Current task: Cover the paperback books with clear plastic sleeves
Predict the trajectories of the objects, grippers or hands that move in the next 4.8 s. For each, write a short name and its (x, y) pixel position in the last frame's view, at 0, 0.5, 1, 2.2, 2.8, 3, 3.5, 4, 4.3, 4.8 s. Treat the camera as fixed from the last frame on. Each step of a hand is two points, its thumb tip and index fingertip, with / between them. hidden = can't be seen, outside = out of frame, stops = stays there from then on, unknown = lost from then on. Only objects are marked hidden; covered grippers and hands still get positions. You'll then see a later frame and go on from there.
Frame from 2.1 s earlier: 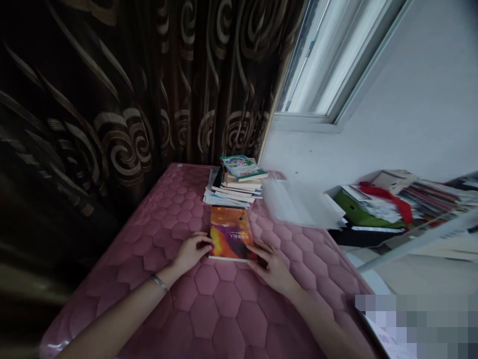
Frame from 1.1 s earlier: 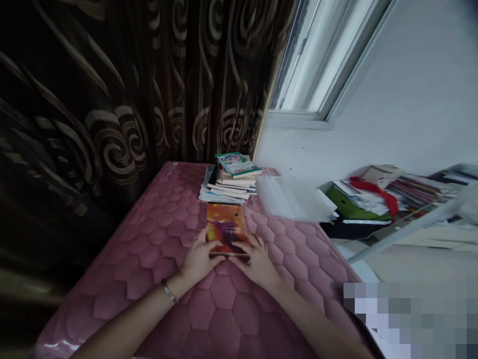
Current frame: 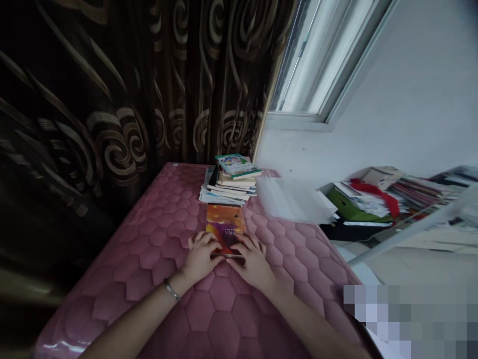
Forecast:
left hand: (220, 257)/(220, 252) (203, 251)/(206, 252) (223, 260)/(227, 253) (198, 220)/(210, 220) (221, 243)/(227, 240) (216, 240)/(220, 239) (204, 240)/(209, 239) (219, 241)/(224, 240) (203, 240)/(207, 239) (208, 245)/(214, 240)
right hand: (230, 258)/(231, 250) (250, 255)/(245, 252) (236, 212)/(235, 209) (256, 227)/(256, 234) (230, 241)/(231, 239) (238, 239)/(239, 240) (259, 240)/(258, 242) (233, 241)/(234, 239) (259, 241)/(256, 238) (257, 227)/(258, 231)

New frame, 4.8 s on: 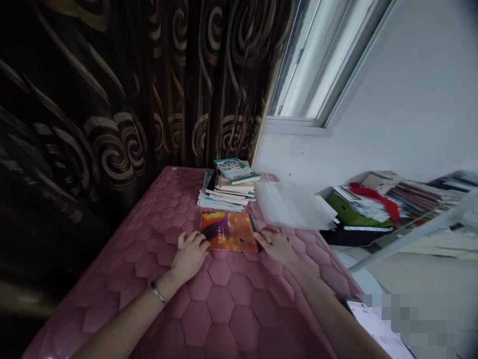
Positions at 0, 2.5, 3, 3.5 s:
orange and purple paperback book: (229, 231) (226, 219) (235, 228) (226, 237)
left hand: (206, 252)/(212, 247) (215, 221)/(209, 214) (210, 227)/(213, 219) (212, 230)/(208, 221)
right hand: (255, 234)/(257, 237) (246, 226)/(242, 215) (251, 229)/(242, 222) (243, 234)/(236, 231)

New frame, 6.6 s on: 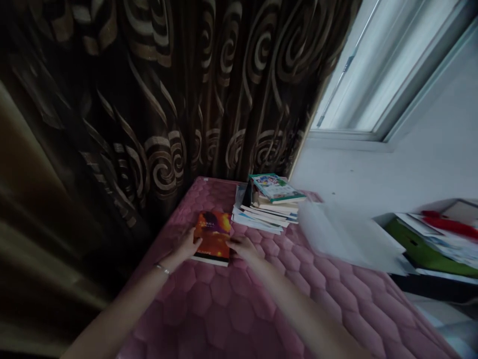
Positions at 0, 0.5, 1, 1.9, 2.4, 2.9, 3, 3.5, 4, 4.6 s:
orange and purple paperback book: (212, 237) (199, 218) (196, 209) (197, 208) (196, 206) (198, 202) stops
left hand: (202, 242)/(198, 233) (183, 234)/(188, 220) (182, 224)/(185, 212) (184, 221)/(185, 211) (182, 219)/(184, 209) (183, 216)/(184, 206) (182, 216)/(183, 207) (233, 254)/(235, 245) (261, 280)/(257, 260) (262, 281)/(258, 261)
right hand: (224, 242)/(226, 243) (208, 225)/(208, 224) (205, 214)/(207, 214) (209, 215)/(207, 214) (203, 214)/(206, 213) (212, 221)/(206, 219) (221, 231)/(214, 229) (286, 272)/(273, 264) (343, 250)/(341, 243) (369, 255)/(362, 251)

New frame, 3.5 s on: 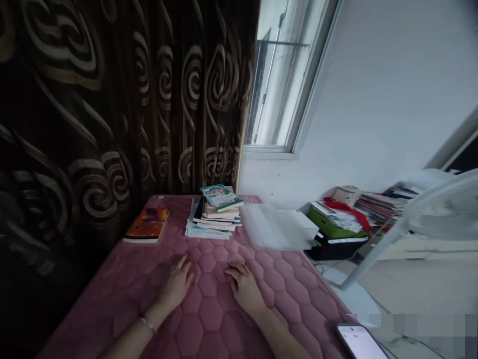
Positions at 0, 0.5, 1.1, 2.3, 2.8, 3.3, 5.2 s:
clear plastic book sleeve: hidden (273, 224) (273, 226) (225, 284) (190, 290) (207, 291) (212, 296)
green illustrated paperback book: (221, 196) (221, 196) (221, 196) (221, 196) (221, 196) (221, 196) (225, 206)
left hand: (186, 273)/(189, 263) (212, 292)/(209, 273) (213, 292)/(209, 273) (200, 280)/(202, 272) (175, 279)/(173, 269) (164, 278)/(166, 267) (201, 300)/(207, 281)
right hand: (233, 276)/(223, 272) (271, 243)/(270, 237) (289, 242)/(286, 240) (245, 283)/(240, 279) (220, 281)/(215, 277) (245, 269)/(247, 278) (234, 214)/(236, 218)

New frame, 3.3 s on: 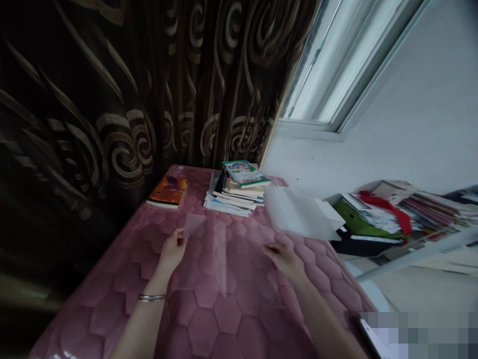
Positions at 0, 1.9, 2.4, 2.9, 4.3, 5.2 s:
green illustrated paperback book: (246, 174) (248, 181) (260, 259) (256, 263) stops
left hand: (182, 240)/(185, 231) (216, 264)/(223, 248) (214, 258)/(220, 246) (215, 258)/(221, 246) (236, 305)/(236, 260) (234, 302)/(237, 260)
right hand: (262, 245)/(263, 253) (259, 190)/(260, 194) (281, 278)/(275, 286) (266, 245)/(275, 264) (270, 246)/(273, 254) (269, 248)/(273, 258)

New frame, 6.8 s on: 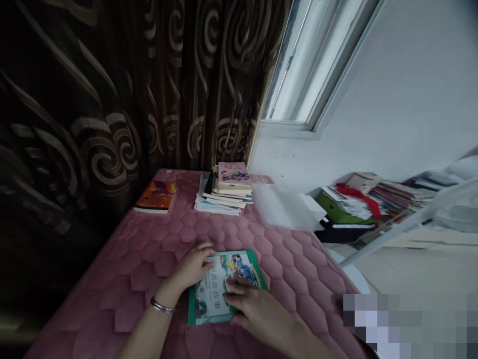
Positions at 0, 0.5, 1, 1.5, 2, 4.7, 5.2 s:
clear plastic book sleeve: (220, 247) (220, 247) (225, 226) (222, 226) (221, 223) (222, 220) (222, 218)
green illustrated paperback book: (227, 285) (230, 285) (229, 273) (230, 277) hidden (228, 273) (227, 270)
left hand: (209, 265)/(218, 255) (198, 243)/(200, 253) (200, 241)/(202, 237) (195, 231)/(194, 229) (195, 233)/(196, 232) (194, 237)/(194, 234) (196, 237)/(194, 232)
right hand: (229, 319)/(221, 307) (234, 253)/(231, 260) (206, 257)/(202, 236) (203, 270)/(201, 243) unknown

